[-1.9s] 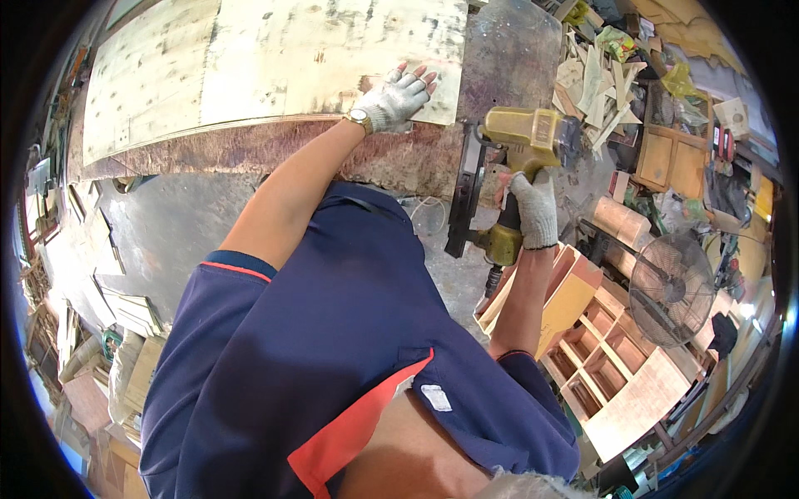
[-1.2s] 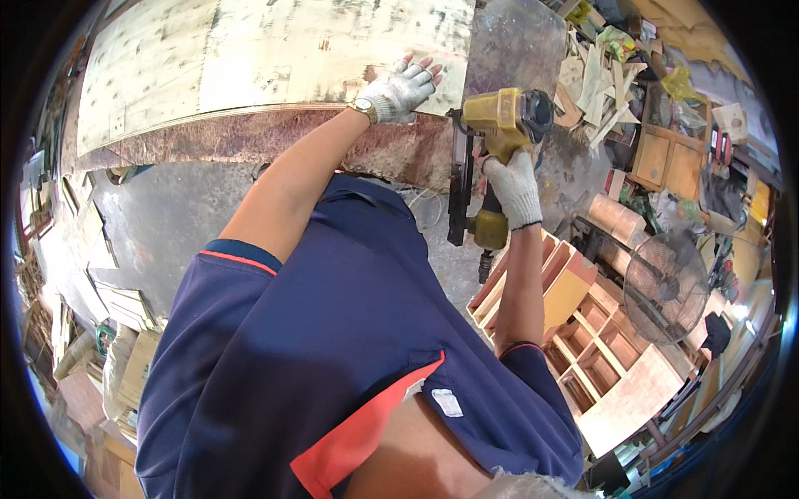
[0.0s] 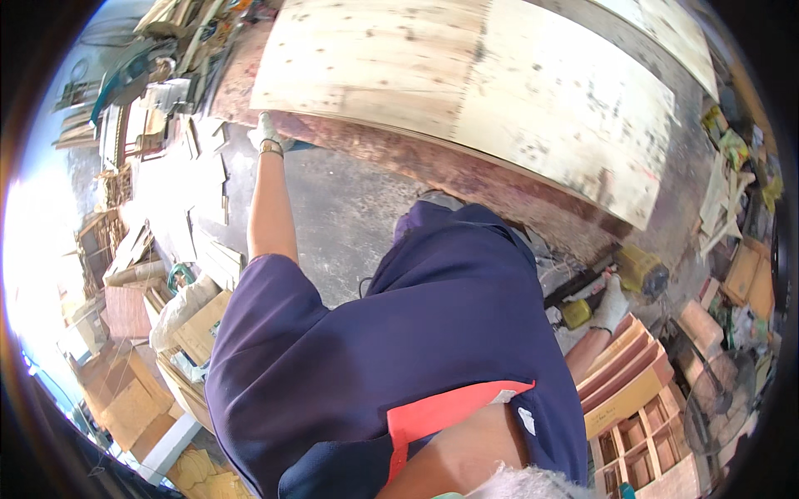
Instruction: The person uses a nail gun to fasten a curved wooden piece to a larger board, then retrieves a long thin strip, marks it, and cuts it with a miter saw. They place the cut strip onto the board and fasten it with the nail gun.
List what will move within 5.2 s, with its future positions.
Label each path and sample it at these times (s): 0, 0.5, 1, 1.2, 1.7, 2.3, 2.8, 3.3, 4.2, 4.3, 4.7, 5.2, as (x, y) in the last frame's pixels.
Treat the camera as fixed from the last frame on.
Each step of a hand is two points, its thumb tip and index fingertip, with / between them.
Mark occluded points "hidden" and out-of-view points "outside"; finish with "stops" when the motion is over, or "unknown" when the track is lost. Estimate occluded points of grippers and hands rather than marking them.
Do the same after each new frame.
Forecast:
yellow pneumatic nail gun: (614, 282) (606, 289) (609, 280) (612, 279) (612, 278) (615, 262) (598, 255) (594, 252) (609, 261) (612, 261) (619, 274) (651, 272)
large pale plywood board: (472, 77) (478, 79) (478, 78) (476, 77) (485, 89) stops
left hand: (266, 111)/(261, 120) (252, 92)/(262, 93) (254, 86)/(263, 90) (253, 89)/(260, 90) (292, 60)/(278, 51) (567, 192)/(591, 170) (562, 183)/(587, 165) stops
right hand: (611, 274)/(609, 269) (616, 276)/(614, 275) (612, 273)/(607, 271) (615, 271)/(608, 270) (613, 268)/(606, 270) (602, 280)/(611, 268) (604, 270)/(612, 232) (593, 270)/(608, 235) (601, 269)/(603, 256) (600, 267)/(603, 256) (610, 278)/(613, 268) (652, 270)/(650, 261)

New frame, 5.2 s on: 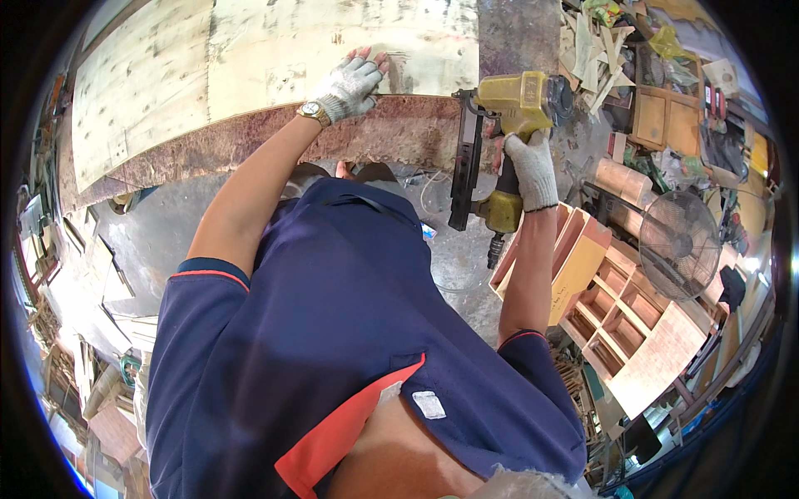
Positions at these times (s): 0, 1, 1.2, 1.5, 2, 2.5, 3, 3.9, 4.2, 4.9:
yellow pneumatic nail gun: (504, 140) (476, 126) (474, 126) (473, 122) (466, 122) (379, 154) (368, 150) (442, 122) (441, 122) (404, 125)
left hand: (369, 94)/(384, 63) (374, 94)/(385, 64) (373, 94)/(385, 64) (375, 96)/(387, 63) (330, 91)/(345, 54) (328, 100)/(341, 55) (331, 102)/(343, 57) (332, 100)/(345, 56) (335, 101)/(346, 56) (314, 92)/(330, 58)
right hand: (504, 137)/(498, 127) (472, 131)/(465, 120) (468, 129)/(460, 117) (463, 129)/(458, 120) (454, 126)/(450, 115) (400, 169)/(388, 110) (386, 166)/(378, 110) (439, 118)/(428, 111) (434, 121)/(425, 111) (399, 121)/(391, 114)

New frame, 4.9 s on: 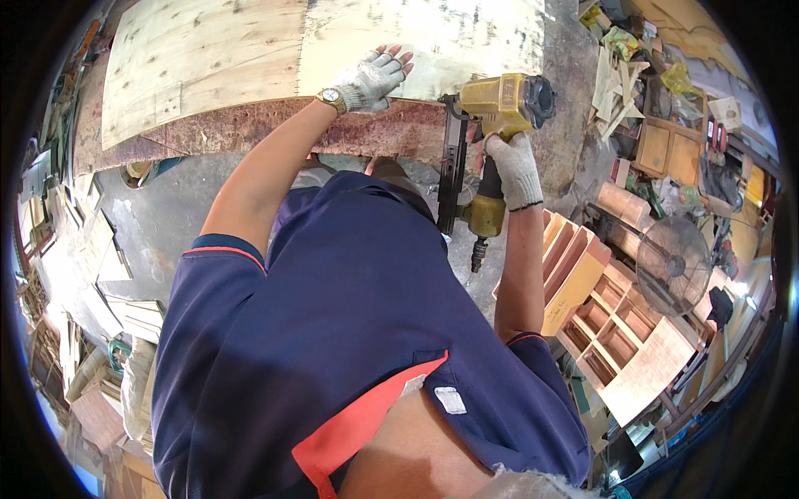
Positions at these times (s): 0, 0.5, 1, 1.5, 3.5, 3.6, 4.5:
yellow pneumatic nail gun: (489, 140) (486, 139) (482, 135) (459, 143) (461, 140) (460, 140) (440, 129)
left hand: (385, 91)/(408, 63) (389, 92)/(409, 64) (387, 94)/(410, 63) (363, 97)/(386, 58) (360, 101)/(386, 68) (357, 101)/(386, 68) (340, 96)/(367, 61)
right hand: (486, 136)/(478, 128) (481, 134)/(472, 128) (468, 133)/(465, 129) (449, 159)/(443, 150) (456, 137)/(450, 119) (454, 137)/(447, 120) (433, 127)/(424, 117)

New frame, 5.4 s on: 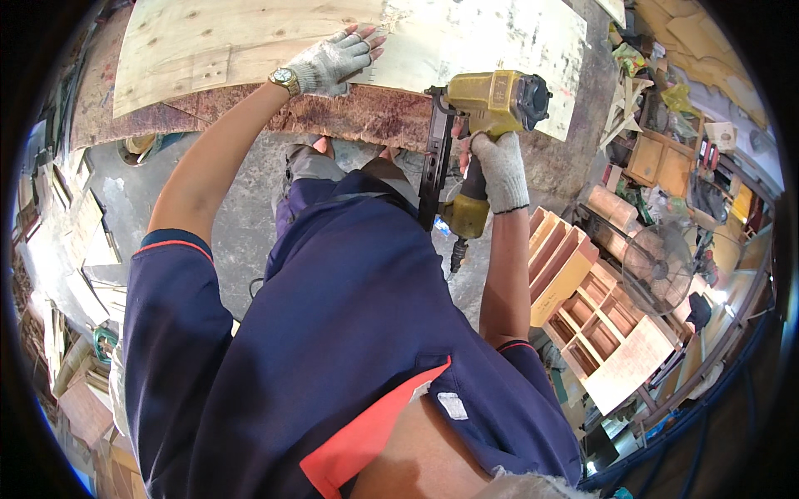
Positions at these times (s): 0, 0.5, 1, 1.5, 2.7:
yellow pneumatic nail gun: (479, 135) (477, 131) (461, 126) (453, 122) (431, 103)
left hand: (342, 80)/(379, 45) (345, 82)/(382, 47) (346, 81)/(385, 47) (349, 83)/(387, 48) (340, 59)/(342, 19)
right hand: (474, 136)/(463, 122) (468, 135)/(459, 126) (449, 126)/(440, 120) (439, 124)/(431, 115) (413, 106)/(417, 101)

